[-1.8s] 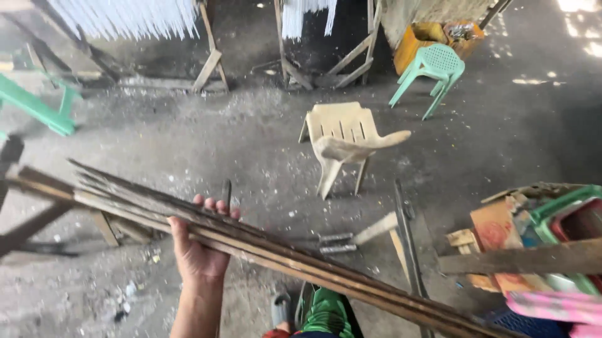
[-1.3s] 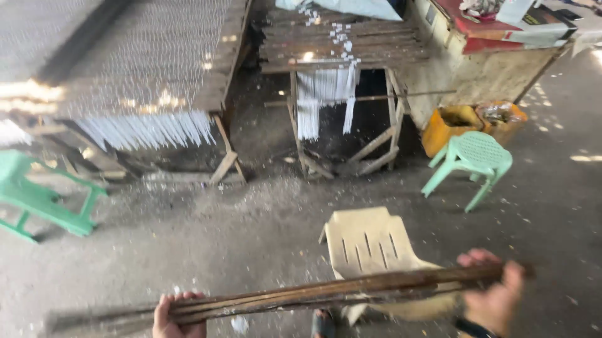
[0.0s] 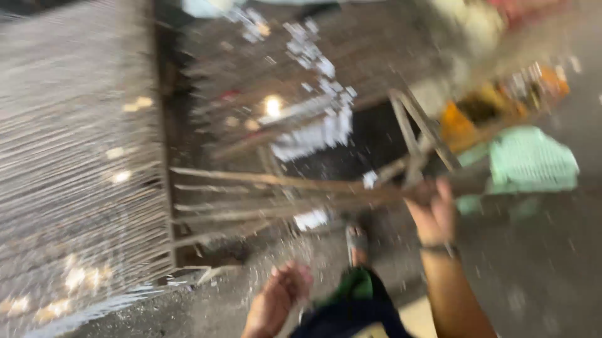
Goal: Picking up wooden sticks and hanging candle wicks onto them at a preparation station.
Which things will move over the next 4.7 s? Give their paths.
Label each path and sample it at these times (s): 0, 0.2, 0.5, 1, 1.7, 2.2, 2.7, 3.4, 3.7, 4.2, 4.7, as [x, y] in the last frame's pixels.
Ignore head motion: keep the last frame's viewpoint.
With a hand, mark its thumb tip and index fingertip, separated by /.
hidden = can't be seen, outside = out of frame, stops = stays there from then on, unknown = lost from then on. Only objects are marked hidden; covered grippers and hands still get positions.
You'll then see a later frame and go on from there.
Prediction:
bundle of wooden sticks: [353, 198] [352, 137] [372, 128] [378, 123] [362, 140] [364, 139] [367, 138] [347, 148] [343, 148] [351, 152] [351, 152]
single wooden stick: hidden hidden hidden hidden hidden hidden hidden hidden hidden [345, 150] [367, 212]
beige plastic chair: [409, 321] [409, 321] [409, 321] [409, 321] outside outside [448, 323] hidden hidden hidden hidden
left hand: [274, 271]/[296, 264] [294, 220]/[304, 214] [328, 160]/[316, 153] [350, 140]/[354, 119] [348, 152]/[336, 137] unknown
right hand: [439, 182]/[436, 187] [404, 120]/[402, 124] [374, 125]/[377, 116] [396, 108]/[396, 123] [437, 299]/[435, 302] [436, 295]/[434, 296] [392, 255]/[392, 258] [394, 219]/[390, 221] [413, 217]/[411, 210] [409, 228]/[408, 222] [427, 211]/[423, 211]

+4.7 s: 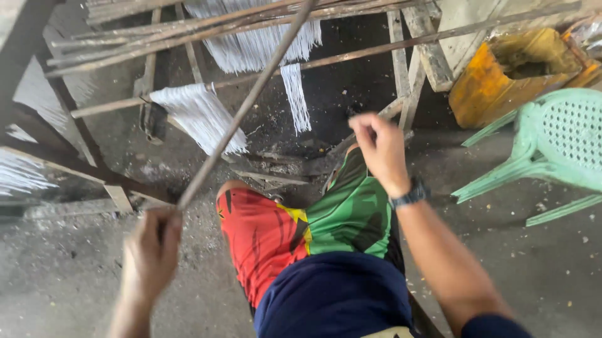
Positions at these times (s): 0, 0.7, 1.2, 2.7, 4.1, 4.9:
single wooden stick: [249, 103] [236, 203] [255, 203] [263, 205] [267, 208] [274, 213]
small bunch of white wicks: [296, 97] [299, 105] [333, 93] [343, 93] [336, 90] [331, 86]
left hand: [173, 222]/[172, 221] [223, 283]/[226, 277] [226, 285]/[228, 280] [233, 283]/[232, 278] [230, 280]/[231, 273] [232, 274]/[242, 291]
right hand: [353, 122]/[349, 125] [290, 67]/[300, 68] [323, 58]/[333, 61] [344, 54]/[346, 60] stops

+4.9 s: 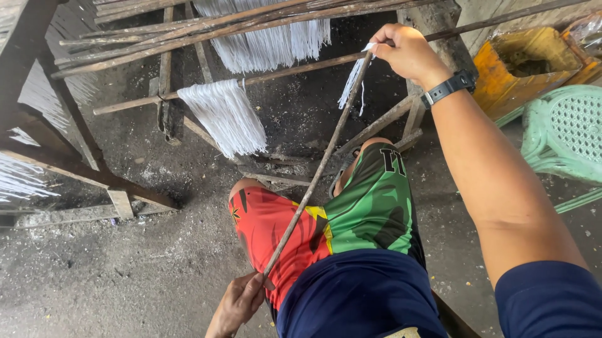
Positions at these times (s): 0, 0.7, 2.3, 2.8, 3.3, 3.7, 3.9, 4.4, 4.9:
single wooden stick: [299, 211] [336, 183] [579, 150] [568, 159] [355, 5] outside outside outside outside
small bunch of white wicks: [354, 81] [360, 85] [585, 96] [543, 34] outside outside outside outside outside
left hand: [260, 274]/[271, 293] [305, 255]/[313, 266] [311, 59]/[307, 54] [347, 215]/[333, 219] [262, 107]/[259, 99] [128, 2]/[114, 6] outside outside outside
right hand: [373, 46]/[377, 51] [386, 70]/[386, 69] outside unknown

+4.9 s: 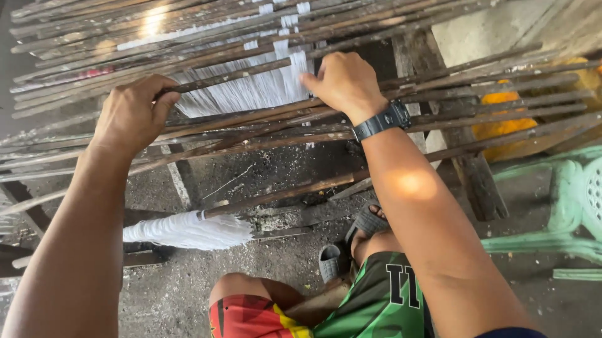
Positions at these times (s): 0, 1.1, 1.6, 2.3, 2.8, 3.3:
bundle of wooden sticks: [287, 124] [261, 128] [247, 128] [260, 119] [270, 121] [265, 121]
single wooden stick: [268, 67] [254, 56] [254, 56] [254, 56] [254, 56] hidden
left hand: [177, 94]/[173, 86] [229, 130]/[219, 110] [247, 140]/[223, 121] [223, 122]/[212, 113] [239, 155]/[215, 117] [235, 155]/[218, 128]
right hand: [299, 77]/[324, 89] [303, 74]/[313, 77] [305, 94]/[308, 78] [310, 145]/[293, 82] [330, 132]/[317, 85] [311, 106]/[316, 93]

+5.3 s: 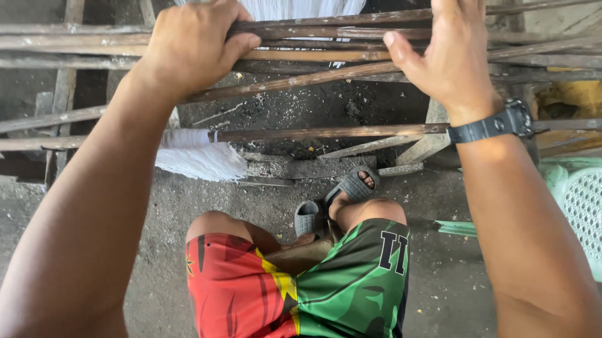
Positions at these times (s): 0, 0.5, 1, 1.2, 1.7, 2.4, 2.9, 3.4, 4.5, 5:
bundle of wooden sticks: [310, 49] [318, 57] [320, 59] [324, 52] [317, 65] [319, 62] [306, 62] [295, 66] stops
left hand: [257, 41]/[243, 29] [261, 46]/[252, 28] [274, 96]/[258, 71] [276, 60]/[267, 15] [266, 93]/[248, 57] [275, 97]/[244, 71] [296, 106]/[262, 52] [209, 109]/[176, 83] [148, 135]/[149, 140] [207, 183]/[214, 160]
right hand: [390, 36]/[408, 9] [391, 42]/[400, 24] unknown

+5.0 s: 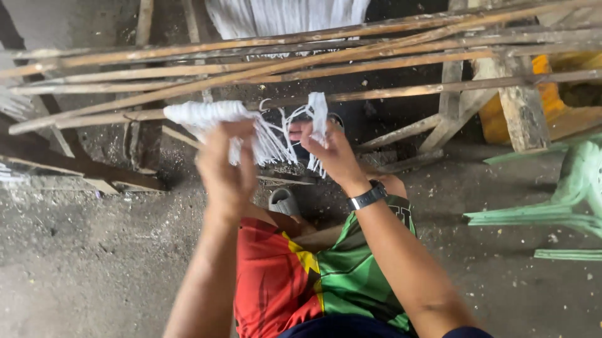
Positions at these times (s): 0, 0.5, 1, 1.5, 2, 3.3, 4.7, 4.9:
small bunch of white wicks: [318, 127] [304, 115] [309, 135] [316, 119] [314, 123] [308, 118] [294, 123] [301, 112]
left hand: [243, 134]/[248, 115] [302, 148]/[296, 116] [305, 166]/[301, 135] [315, 163]/[312, 145] [318, 200]/[321, 189] [312, 129]/[311, 130] [289, 135]/[284, 125] [304, 126]/[289, 115]
right hand: [298, 140]/[300, 138] [315, 136]/[314, 130] [307, 153]/[315, 138] [312, 125]/[316, 125] [301, 133]/[296, 126] [327, 120]/[330, 123] [325, 130]/[323, 122] [302, 119]/[307, 115]

